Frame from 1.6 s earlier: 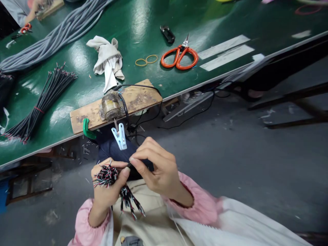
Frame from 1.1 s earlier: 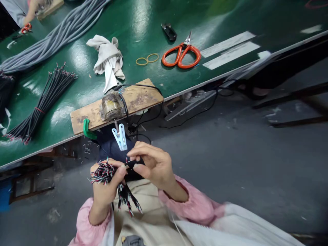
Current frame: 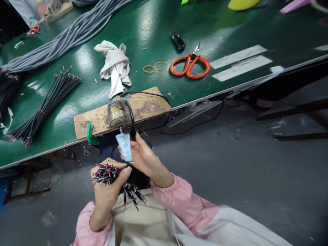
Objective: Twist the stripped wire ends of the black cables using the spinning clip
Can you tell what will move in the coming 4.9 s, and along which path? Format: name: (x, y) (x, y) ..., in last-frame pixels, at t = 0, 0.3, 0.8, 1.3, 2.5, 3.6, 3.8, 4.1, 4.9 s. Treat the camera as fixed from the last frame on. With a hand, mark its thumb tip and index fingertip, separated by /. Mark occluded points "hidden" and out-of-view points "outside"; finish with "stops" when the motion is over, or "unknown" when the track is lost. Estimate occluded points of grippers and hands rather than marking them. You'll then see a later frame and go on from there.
bundle of black cables with stripped ends: (110, 178) (110, 182) (114, 189) (112, 186) (111, 184) (108, 180) (109, 174) (110, 173) (110, 184)
left hand: (129, 165)/(128, 168) (129, 176)/(129, 174) (135, 179)/(126, 184) (130, 175)/(129, 179) (134, 180)/(130, 180) (132, 172)/(126, 173) (131, 165)/(125, 166) (131, 164)/(126, 167) (121, 175)/(117, 175)
right hand: (134, 132)/(122, 151) (134, 152)/(131, 158) (128, 171)/(129, 179) (134, 167)/(133, 176) (134, 170)/(131, 177) (127, 135)/(122, 152) (122, 133)/(118, 150) (132, 128)/(122, 148) (122, 177)/(120, 177)

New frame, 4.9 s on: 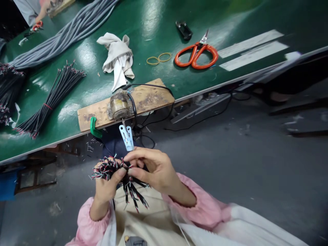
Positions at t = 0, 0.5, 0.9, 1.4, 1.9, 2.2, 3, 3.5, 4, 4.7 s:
bundle of black cables with stripped ends: (112, 173) (107, 178) (109, 180) (109, 180) (107, 177) (106, 178) (109, 177) (111, 177) (113, 174) (112, 166)
left hand: (123, 165)/(120, 166) (121, 166)/(120, 176) (126, 168)/(128, 172) (126, 170)/(128, 174) (120, 163)/(122, 171) (121, 165)/(123, 170) (126, 164)/(127, 167) (127, 164)/(130, 167) (131, 161)/(129, 165) (129, 153)/(128, 157)
right hand: (124, 165)/(122, 166) (133, 163)/(129, 171) (129, 160)/(131, 168) (129, 166)/(125, 166) (128, 166)/(125, 169) (132, 162)/(127, 164) (131, 157)/(128, 166) (129, 159)/(127, 166) (130, 136)/(127, 146) (126, 127)/(123, 139)

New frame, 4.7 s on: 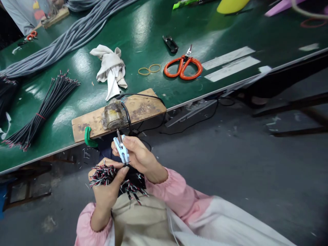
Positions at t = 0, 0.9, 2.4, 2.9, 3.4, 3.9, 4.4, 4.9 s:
bundle of black cables with stripped ends: (109, 178) (109, 185) (111, 178) (112, 181) (110, 191) stops
left hand: (126, 164)/(125, 168) (123, 172)/(120, 179) (127, 165)/(126, 170) (125, 171)/(124, 179) (128, 178)/(125, 184) (128, 176)/(126, 179) (128, 176)/(124, 179) (130, 178)/(130, 184)
right hand: (121, 140)/(119, 150) (133, 214)/(131, 218) (128, 132)/(117, 150) (127, 167)/(128, 173) (126, 172)/(121, 177) (127, 171)/(123, 179) (130, 172)/(130, 181) (127, 176)/(126, 182)

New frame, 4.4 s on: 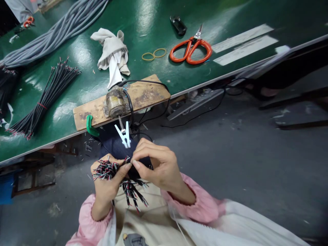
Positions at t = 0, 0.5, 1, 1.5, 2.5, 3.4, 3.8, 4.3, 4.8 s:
bundle of black cables with stripped ends: (111, 174) (112, 173) (110, 171) (109, 171) (108, 167) (114, 168) (111, 170) (108, 173) (110, 169)
left hand: (129, 162)/(125, 165) (131, 163)/(131, 169) (127, 162)/(127, 164) (126, 159)/(125, 162) (127, 156)/(123, 159) (135, 161)/(131, 162) (125, 160)/(119, 167) (124, 162)/(124, 170) (129, 162)/(127, 165)
right hand: (131, 157)/(131, 165) (128, 160)/(127, 166) (128, 154)/(124, 159) (133, 153)/(127, 155) (124, 122)/(116, 138) (133, 158)/(129, 163) (135, 173)/(132, 179) (127, 161)/(119, 163) (138, 155)/(131, 158)

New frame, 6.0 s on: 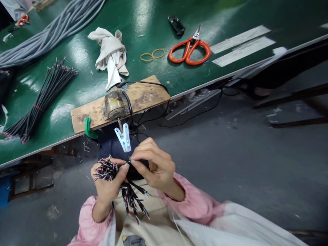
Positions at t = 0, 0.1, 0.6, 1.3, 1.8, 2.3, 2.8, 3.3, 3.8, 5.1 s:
bundle of black cables with stripped ends: (112, 175) (112, 175) (112, 176) (110, 167) (113, 172) (108, 178) (111, 181) (113, 184) (112, 180) (112, 180)
left hand: (126, 162)/(125, 166) (126, 161)/(125, 166) (126, 162)/(124, 167) (125, 152)/(123, 160) (129, 160)/(125, 166) (120, 165)/(121, 181) (126, 165)/(128, 167) (127, 165)/(130, 170) (125, 162)/(130, 166) (131, 163)/(129, 168)
right hand: (132, 160)/(127, 163) (132, 159)/(127, 157) (131, 156)/(131, 164) (128, 121)/(114, 144) (133, 159)/(132, 163) (131, 165)/(128, 173) (127, 163)/(127, 168) (131, 158)/(129, 167) (130, 156)/(127, 164) (127, 157)/(131, 166)

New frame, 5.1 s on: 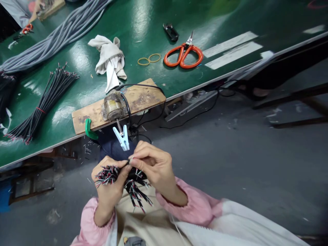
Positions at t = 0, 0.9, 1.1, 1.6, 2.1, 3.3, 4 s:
bundle of black cables with stripped ends: (112, 178) (109, 170) (110, 167) (114, 172) (106, 177) (106, 172) (109, 165)
left hand: (130, 162)/(128, 167) (124, 158)/(124, 160) (125, 154)/(125, 158) (132, 162)/(130, 163) (127, 169)/(115, 176) (128, 161)/(122, 163) (128, 153)/(124, 158)
right hand: (126, 156)/(129, 164) (123, 127)/(116, 143) (125, 128)/(118, 144) (138, 161)/(130, 163) (127, 162)/(125, 167) (122, 126)/(115, 140) (123, 124)/(117, 147)

